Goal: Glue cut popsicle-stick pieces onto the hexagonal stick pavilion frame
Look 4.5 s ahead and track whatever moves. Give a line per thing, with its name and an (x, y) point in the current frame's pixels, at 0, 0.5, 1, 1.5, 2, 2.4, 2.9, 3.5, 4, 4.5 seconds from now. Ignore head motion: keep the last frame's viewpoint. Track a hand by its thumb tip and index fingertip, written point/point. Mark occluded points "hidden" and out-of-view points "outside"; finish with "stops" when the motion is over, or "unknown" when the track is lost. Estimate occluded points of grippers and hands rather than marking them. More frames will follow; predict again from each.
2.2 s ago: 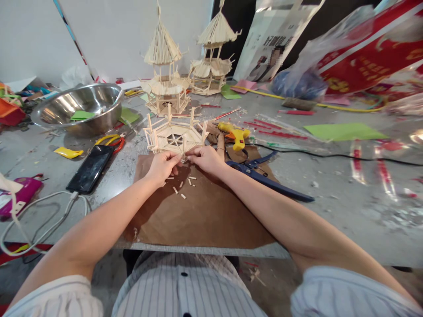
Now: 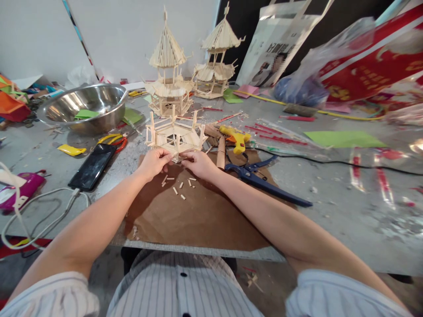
right hand: (183, 162)/(176, 157) (182, 162)/(176, 156) (182, 162)/(176, 156) (182, 162)/(176, 157) (182, 161)/(176, 156) (182, 161)/(175, 156) (182, 161)/(175, 156) (182, 162)/(176, 156) (183, 161)/(176, 157) (196, 172)/(195, 173)

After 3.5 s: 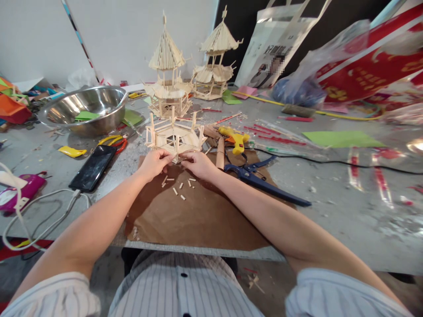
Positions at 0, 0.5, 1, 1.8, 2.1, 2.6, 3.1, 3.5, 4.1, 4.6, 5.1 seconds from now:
right hand: (182, 163)/(176, 157) (183, 162)/(176, 158) (196, 173)/(195, 174) (186, 161)/(183, 163) (183, 157)/(182, 158) (186, 155)/(184, 155) (187, 154)/(186, 154) (189, 153)/(188, 152) (187, 155)/(186, 155) (186, 155)/(186, 155) (188, 164)/(188, 163)

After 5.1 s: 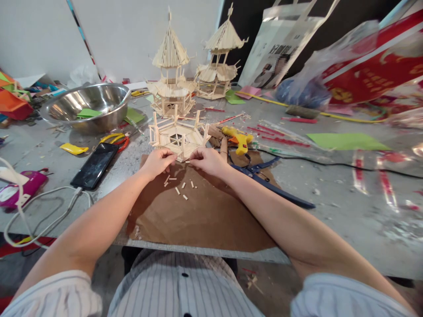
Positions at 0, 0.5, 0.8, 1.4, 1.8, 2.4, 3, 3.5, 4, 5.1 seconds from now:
thin wooden stick: hidden hidden hidden hidden hidden hidden hidden hidden (212, 149) (205, 144)
left hand: (177, 157)/(176, 161) (179, 157)/(176, 161) (179, 156)/(175, 162) (179, 157)/(176, 162) (179, 156)/(176, 162) (179, 156)/(176, 162) (187, 166)/(176, 176) (191, 182)/(183, 185) (190, 186)/(185, 188) (186, 172)/(185, 175)
right hand: (191, 163)/(190, 162) (189, 163)/(189, 164) (187, 163)/(182, 155) (190, 165)/(181, 156) (189, 165)/(181, 156) (189, 165)/(181, 156) (189, 166)/(184, 164) (191, 180)/(201, 184) (222, 147)/(219, 149) (217, 133)/(219, 135)

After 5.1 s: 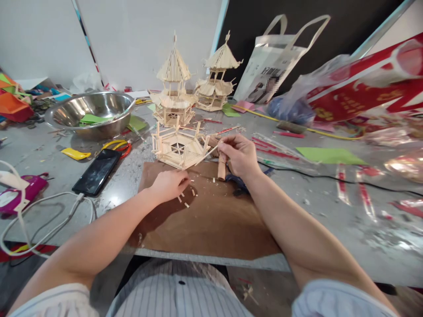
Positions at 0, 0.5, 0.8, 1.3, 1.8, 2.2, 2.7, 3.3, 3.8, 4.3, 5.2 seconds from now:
thin wooden stick: (208, 154) (186, 160) (185, 164) (180, 167) (177, 167) (177, 167) (178, 164) (177, 162) (177, 163) (177, 162) (186, 167)
left hand: (188, 180)/(187, 182) (180, 163)/(181, 163) (176, 163)/(177, 162) (169, 160)/(172, 164) (167, 157)/(169, 160) (168, 157)/(171, 160) (168, 156)/(171, 160) (169, 156)/(171, 160) (169, 156)/(172, 160) (169, 156)/(171, 160) (186, 176)/(187, 174)
right hand: (219, 145)/(221, 146) (201, 160)/(205, 158) (195, 165)/(200, 164) (186, 173)/(189, 172) (185, 175)/(187, 173) (185, 175)/(187, 174) (186, 171)/(186, 169) (184, 167)/(184, 169) (183, 167)/(184, 170) (183, 167)/(183, 171) (189, 172)/(190, 178)

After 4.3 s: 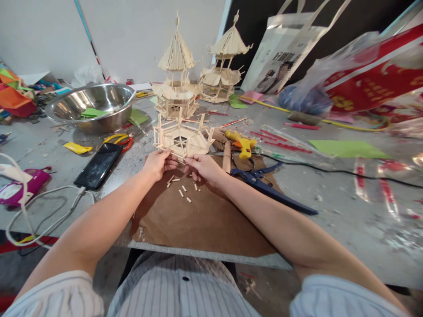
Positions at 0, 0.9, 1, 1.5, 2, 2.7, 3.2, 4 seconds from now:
thin wooden stick: (178, 156) (188, 161) (188, 162) (196, 157) (196, 160) (196, 165) (199, 169) (199, 170)
blue cutting pliers: (258, 180) (258, 180) (258, 180) (258, 180) (255, 179) (244, 155) (238, 162) (219, 175)
left hand: (170, 150)/(172, 154) (188, 170)/(189, 168) (184, 169)/(188, 170) (186, 165)/(183, 173) (190, 165)/(187, 174) (201, 167)/(205, 172) (204, 170)/(205, 181) (201, 173)/(196, 183)
right hand: (185, 161)/(185, 165) (191, 166)/(192, 172) (191, 167)/(192, 173) (212, 156)/(211, 156) (270, 193)/(265, 188) (232, 175)/(230, 171) (224, 184)/(215, 165) (225, 189)/(217, 168)

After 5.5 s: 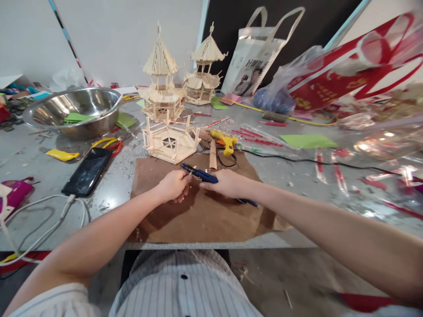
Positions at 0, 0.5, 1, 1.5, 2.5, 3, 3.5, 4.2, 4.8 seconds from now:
thin wooden stick: (190, 173) (189, 174) (167, 156) (164, 166) (168, 161) (165, 156) (165, 157) (165, 158) (175, 166)
blue cutting pliers: (204, 175) (204, 176) (221, 167) (213, 175) (229, 167) stops
left hand: (192, 177)/(192, 185) (192, 179)/(191, 185) (177, 155)/(176, 160) (165, 153)/(166, 158) (159, 156)/(161, 157) (160, 152)/(162, 155) (160, 152)/(162, 156) (161, 152)/(162, 157) (174, 154)/(168, 164)
right hand: (200, 185)/(209, 189) (199, 186)/(214, 193) (216, 176)/(223, 168) (210, 182)/(214, 168) (178, 164)/(182, 168) (185, 161)/(187, 166) (185, 162)/(186, 167) (203, 143)/(203, 146) (221, 142)/(223, 146)

